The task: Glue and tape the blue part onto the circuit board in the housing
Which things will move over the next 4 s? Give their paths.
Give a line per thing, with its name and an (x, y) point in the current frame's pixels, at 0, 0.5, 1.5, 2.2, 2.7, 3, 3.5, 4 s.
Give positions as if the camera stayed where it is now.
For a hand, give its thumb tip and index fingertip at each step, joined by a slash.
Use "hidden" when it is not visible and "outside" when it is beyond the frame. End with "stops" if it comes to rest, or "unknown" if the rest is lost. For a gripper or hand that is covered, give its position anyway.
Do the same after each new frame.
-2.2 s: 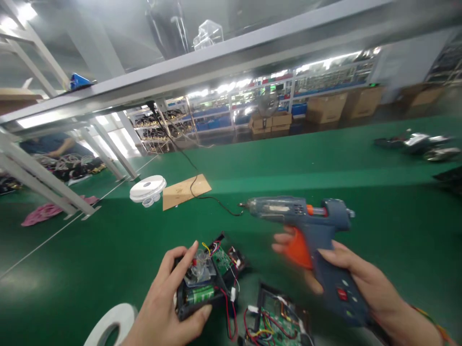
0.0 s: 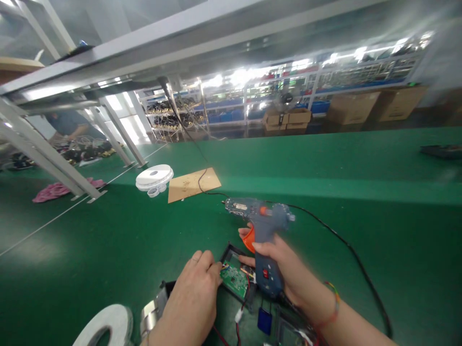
blue hot glue gun: (263, 234) (264, 234) (293, 258) (283, 258) (281, 259) (284, 260) stops
right hand: (252, 242)/(247, 230) (253, 241)/(248, 230) (296, 289)/(287, 285) (287, 287)/(288, 287) (288, 291)/(290, 289) (287, 290)/(290, 286) (291, 290)/(295, 292) (290, 289)/(295, 289)

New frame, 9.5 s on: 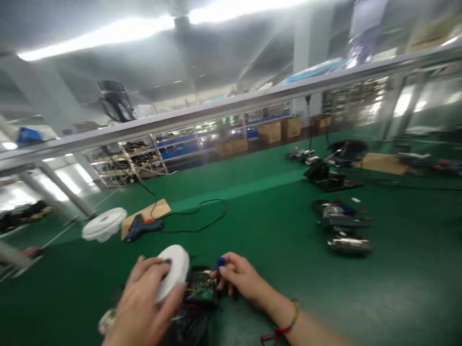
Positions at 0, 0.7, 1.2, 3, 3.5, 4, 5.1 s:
white tape roll: (170, 269) (193, 263) (194, 263) hidden hidden outside outside
small blue wired part: (221, 262) (215, 266) (214, 265) hidden hidden (210, 270) (219, 297)
left hand: (179, 284)/(172, 270) (203, 273)/(201, 262) (205, 273)/(202, 262) unknown

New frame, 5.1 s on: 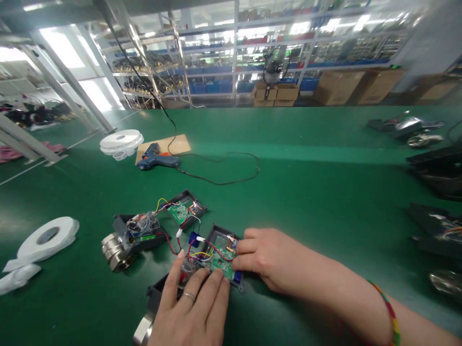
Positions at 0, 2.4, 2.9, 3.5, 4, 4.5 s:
black housing assembly with circuit board: (150, 228) (150, 228) (150, 228) (150, 228) (148, 260) (123, 281)
black housing assembly with circuit board: (202, 272) (238, 264) (365, 267) (390, 263) stops
small blue wired part: (193, 239) (193, 239) (193, 239) (193, 239) (193, 239) (170, 332)
small blue wired part: (238, 275) (267, 261) (326, 244) (396, 223) stops
right hand: (243, 266)/(240, 275) (267, 288)/(256, 231) (415, 260)/(364, 208) (253, 255)/(237, 236) (219, 272)/(207, 257) (194, 326)/(174, 315)

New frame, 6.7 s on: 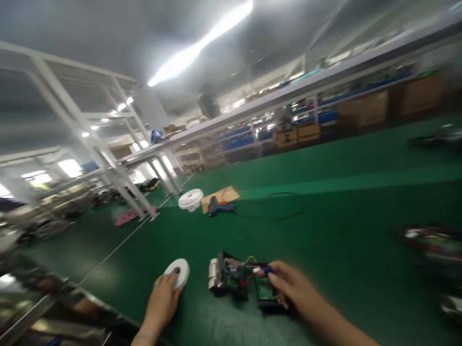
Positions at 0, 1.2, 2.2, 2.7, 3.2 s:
white tape roll: (177, 273) (251, 256) (260, 254) (179, 282) (184, 274)
small blue wired part: (268, 270) (276, 267) (286, 259) (282, 257) (276, 257)
left hand: (181, 283)/(177, 277) (256, 273)/(257, 260) (275, 271)/(264, 253) (181, 285)/(176, 280) unknown
right hand: (264, 273)/(259, 277) (276, 273)/(269, 271) (281, 259)/(281, 271) (282, 259)/(279, 268) (276, 260)/(274, 270)

